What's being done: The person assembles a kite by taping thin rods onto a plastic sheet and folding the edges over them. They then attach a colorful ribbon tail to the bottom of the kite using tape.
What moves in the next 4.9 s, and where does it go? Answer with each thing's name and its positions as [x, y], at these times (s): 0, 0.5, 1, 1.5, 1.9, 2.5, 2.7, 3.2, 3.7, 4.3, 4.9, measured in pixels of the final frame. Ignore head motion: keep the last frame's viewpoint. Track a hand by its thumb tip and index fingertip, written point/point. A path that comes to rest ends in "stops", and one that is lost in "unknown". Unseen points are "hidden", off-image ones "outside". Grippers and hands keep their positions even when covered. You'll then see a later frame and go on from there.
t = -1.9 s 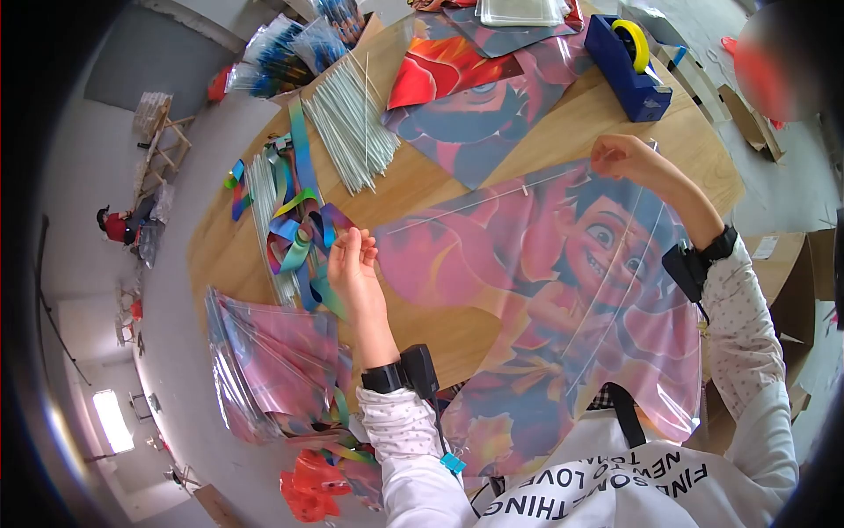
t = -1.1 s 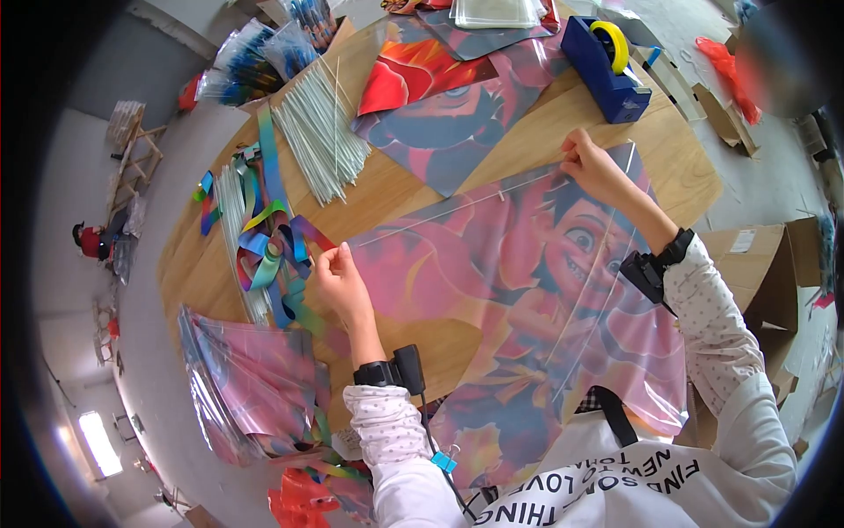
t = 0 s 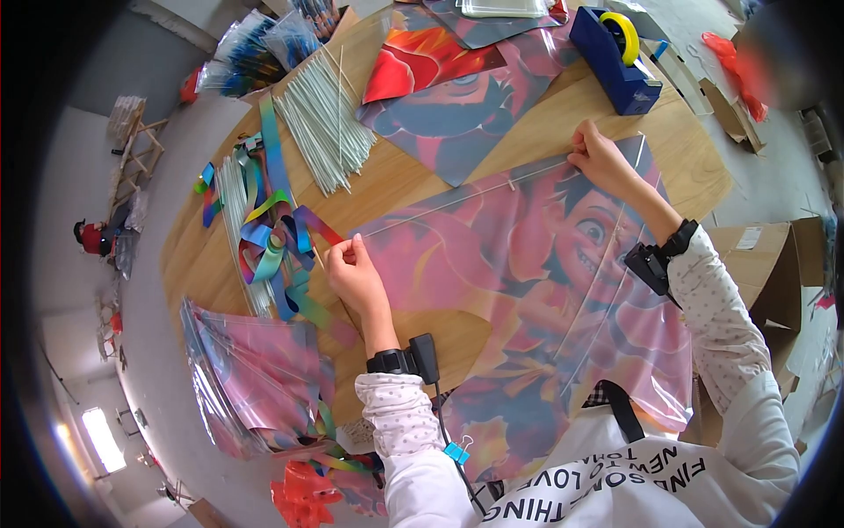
left hand: [356, 236]/[355, 246] [358, 236]/[356, 247] [357, 235]/[356, 247] [357, 235]/[354, 247] [353, 239]/[340, 240] [427, 245]/[387, 214] [427, 245]/[384, 216] [424, 243]/[372, 220] [424, 243]/[372, 222] unknown
right hand: [571, 156]/[579, 140] [570, 156]/[577, 139] [571, 155]/[576, 140] [570, 157]/[579, 141] [574, 156]/[586, 140] [573, 227]/[566, 200] [521, 251]/[493, 218] [472, 233]/[435, 212] [557, 198]/[525, 175] [611, 187]/[585, 164] [561, 247]/[543, 205]

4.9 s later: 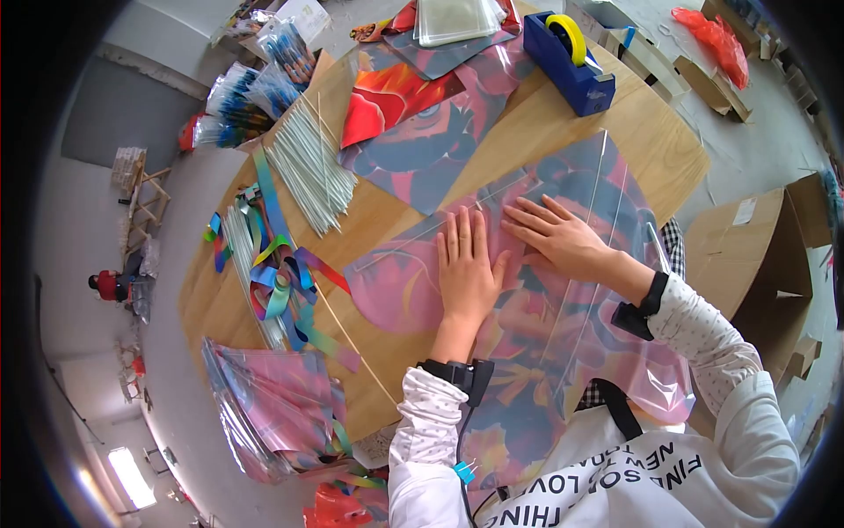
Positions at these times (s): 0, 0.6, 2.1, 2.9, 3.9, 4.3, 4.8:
pink cartoon-printed kite sheet: [534, 301] [536, 314] [573, 300] [595, 335] [587, 353] [588, 345] [585, 346]
left hand: [506, 251]/[475, 212] [502, 278]/[459, 241] [551, 201]/[542, 202] [592, 277]/[582, 271] [583, 306]/[575, 307] [581, 302]/[570, 293] [578, 311]/[557, 285]
right hand: [531, 257]/[508, 221] [572, 298]/[542, 265] [612, 252]/[602, 214] [618, 271]/[614, 226] [602, 313]/[613, 297] [624, 293]/[617, 244] [639, 302]/[628, 285]

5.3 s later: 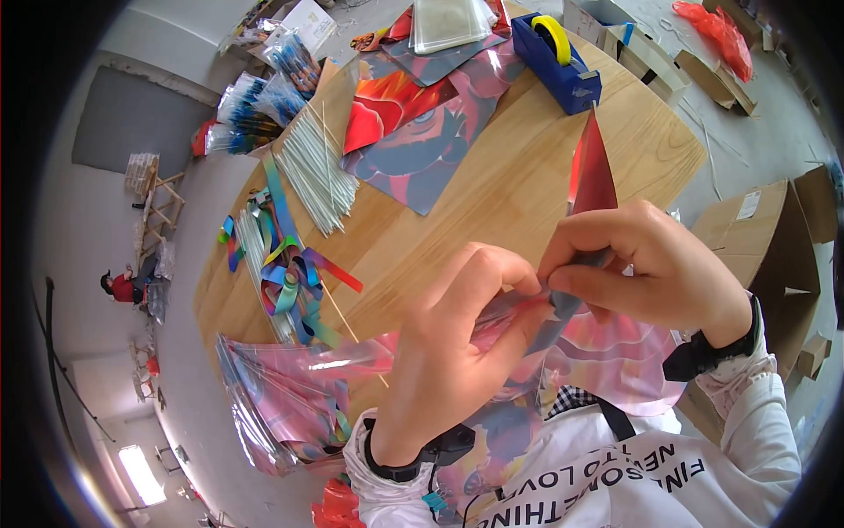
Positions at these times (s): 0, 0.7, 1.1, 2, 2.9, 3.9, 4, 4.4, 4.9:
pink cartoon-printed kite sheet: [554, 343] [558, 345] [555, 347] [553, 349] [549, 342] [531, 338] [540, 321] [540, 291] [529, 275]
left hand: [539, 305]/[522, 282] [537, 313]/[529, 285] [531, 317]/[528, 291] [527, 319]/[525, 299] [518, 328]/[489, 262] [489, 318]/[475, 272] [440, 331]/[431, 304] [453, 263]/[425, 228] [487, 284]/[471, 251]
right hand: [566, 287]/[563, 280] [575, 288]/[573, 250] [569, 297]/[569, 260] [570, 294]/[572, 259] [572, 276]/[570, 241] [576, 256]/[561, 233] [602, 217]/[592, 184] [573, 145]/[566, 123] [579, 65]/[581, 72]

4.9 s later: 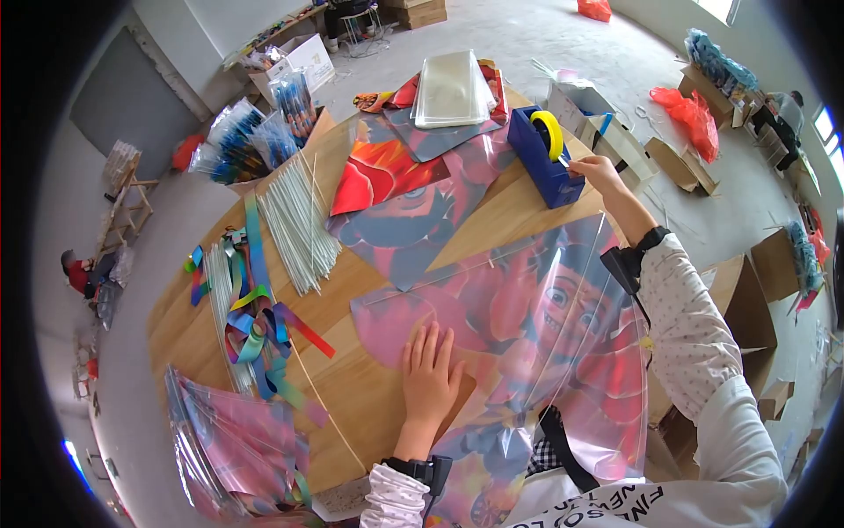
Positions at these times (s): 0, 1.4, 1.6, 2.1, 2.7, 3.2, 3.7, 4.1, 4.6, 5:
short clear tape piece: hidden [573, 188] [549, 213] [484, 280] [471, 304] [467, 304] [469, 304] [471, 302] hidden hidden
left hand: [462, 362]/[449, 331] [469, 397]/[478, 377] [443, 340]/[446, 319] [454, 316]/[444, 289] [456, 317]/[450, 306] [460, 316]/[453, 298] [463, 316]/[457, 294] [466, 316]/[469, 292] [471, 326]/[474, 300] [477, 328]/[478, 302]
right hand: [567, 162]/[567, 168] [574, 182]/[570, 188] [550, 213]/[548, 214] [487, 288]/[487, 279] [491, 303]/[498, 298] [488, 294]/[485, 296] [490, 289]/[486, 294] [496, 288]/[488, 292] [582, 235]/[580, 230] [569, 161]/[572, 166]

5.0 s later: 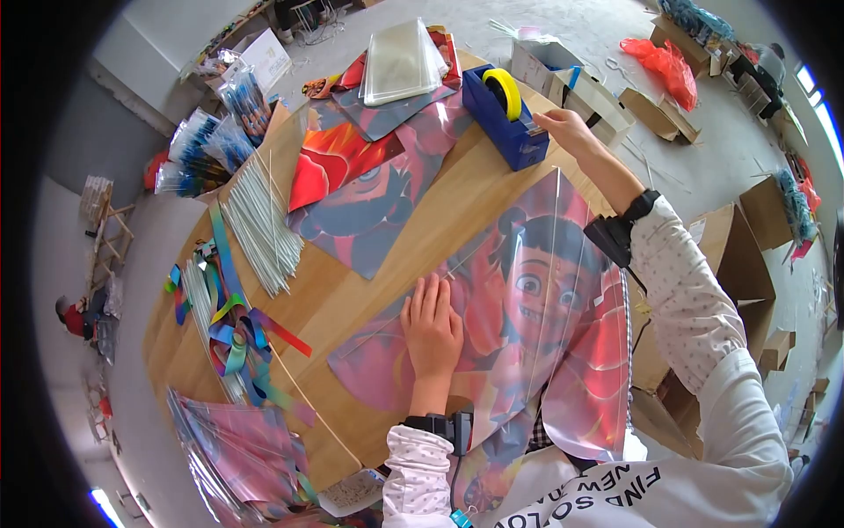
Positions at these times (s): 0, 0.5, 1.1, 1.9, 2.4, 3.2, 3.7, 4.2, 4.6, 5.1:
pink cartoon-printed kite sheet: [514, 337] [514, 337] [514, 337] [514, 337] [514, 337] [514, 337] [514, 337] [513, 346] [492, 357] [415, 288]
short clear tape piece: hidden [529, 117] [536, 147] [455, 270] [453, 270] [457, 268] hidden hidden hidden hidden
left hand: [446, 309]/[444, 281] [444, 309]/[444, 282] [445, 308]/[444, 283] [444, 289]/[433, 262] [449, 288]/[439, 259] [457, 285]/[455, 254] [467, 293]/[467, 261] [414, 318]/[381, 303] [372, 386]/[358, 386] [280, 352]/[268, 355]
right hand: [529, 118]/[533, 123] [526, 113]/[529, 120] [540, 137]/[536, 143] [468, 265]/[473, 247] [475, 251]/[473, 254] [489, 252]/[484, 257] [599, 313]/[599, 310] [625, 368]/[638, 342] [622, 390]/[622, 375] [586, 179]/[589, 131]

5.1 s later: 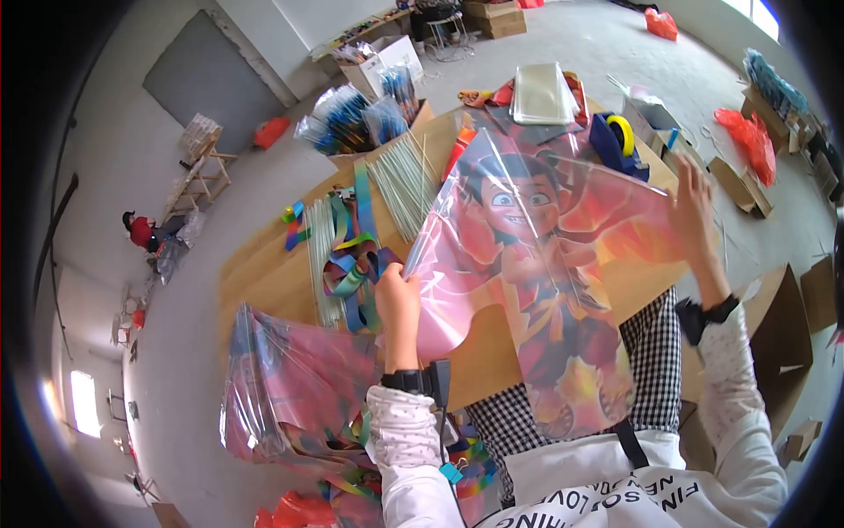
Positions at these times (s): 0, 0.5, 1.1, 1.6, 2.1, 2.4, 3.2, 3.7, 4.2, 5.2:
pink cartoon-printed kite sheet: [534, 264] [512, 253] stops
rainbow ribbon tail: [353, 271] [353, 271] [353, 271] [352, 275] [313, 275] [481, 351] [602, 401] [586, 405] [581, 398] [604, 383]
left hand: [417, 273]/[404, 274] [512, 302]/[495, 270] [500, 306]/[487, 282] [345, 290]/[333, 279] [298, 287]/[295, 288] [545, 395]/[536, 396] [589, 404]/[606, 393] [559, 383]/[550, 362] [586, 397]/[546, 358] [580, 369]/[561, 337]
right hand: [671, 190]/[675, 157] [574, 334]/[574, 298] [550, 316]/[548, 276] [550, 311]/[553, 272] [552, 310]/[553, 273] [575, 365]/[549, 380] [615, 428]/[604, 434] [617, 424]/[614, 430] [584, 419]/[580, 391] [615, 388]/[610, 386]

